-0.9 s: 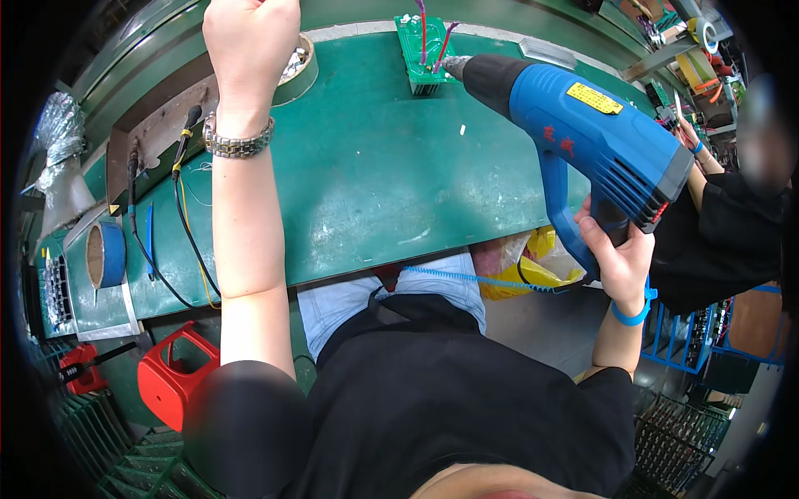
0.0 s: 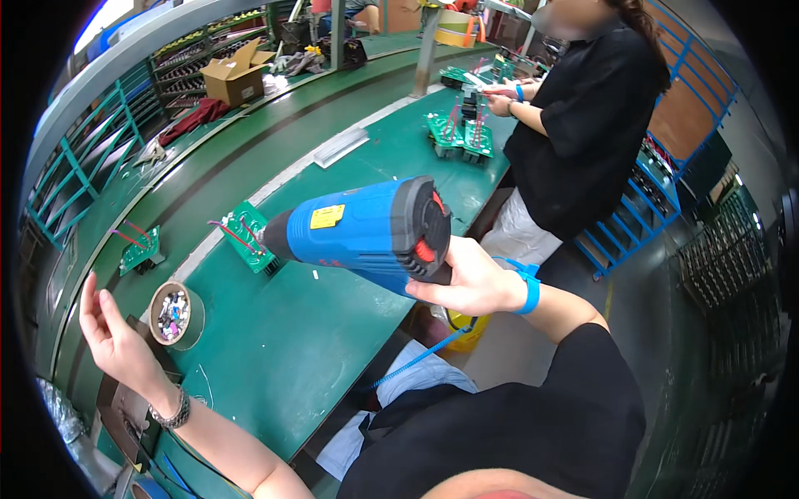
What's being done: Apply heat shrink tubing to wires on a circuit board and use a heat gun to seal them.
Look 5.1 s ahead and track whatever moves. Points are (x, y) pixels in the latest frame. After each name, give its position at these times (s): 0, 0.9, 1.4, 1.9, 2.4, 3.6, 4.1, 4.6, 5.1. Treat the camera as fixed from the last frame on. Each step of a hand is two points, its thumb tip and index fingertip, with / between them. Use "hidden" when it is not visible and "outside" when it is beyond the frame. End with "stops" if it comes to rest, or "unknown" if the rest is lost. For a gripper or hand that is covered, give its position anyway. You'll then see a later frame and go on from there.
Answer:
blue heat gun: (356, 231) (378, 215) (404, 132) (387, 147) stops
green circuit board with red wires: (250, 237) (250, 237) (250, 237) (250, 237) (286, 220) hidden (461, 155) stops
green circuit board with red wires: (141, 251) (141, 251) (141, 251) (141, 251) (177, 218) (264, 277) stops
left hand: (100, 292)/(92, 273) (96, 282)/(86, 266) (98, 279)/(88, 264) (126, 239)/(117, 237) (157, 195)/(161, 201) (282, 404)/(271, 385) (309, 409)/(303, 400) (311, 404)/(307, 393) (306, 402)/(306, 392)
right hand: (415, 291)/(399, 247) (432, 271)/(423, 246) (415, 148)/(406, 154) (318, 206)/(316, 181) (275, 205)/(279, 199) (469, 303)/(469, 305) (234, 318)/(235, 315) (241, 261)/(241, 258) (395, 261)/(395, 259)

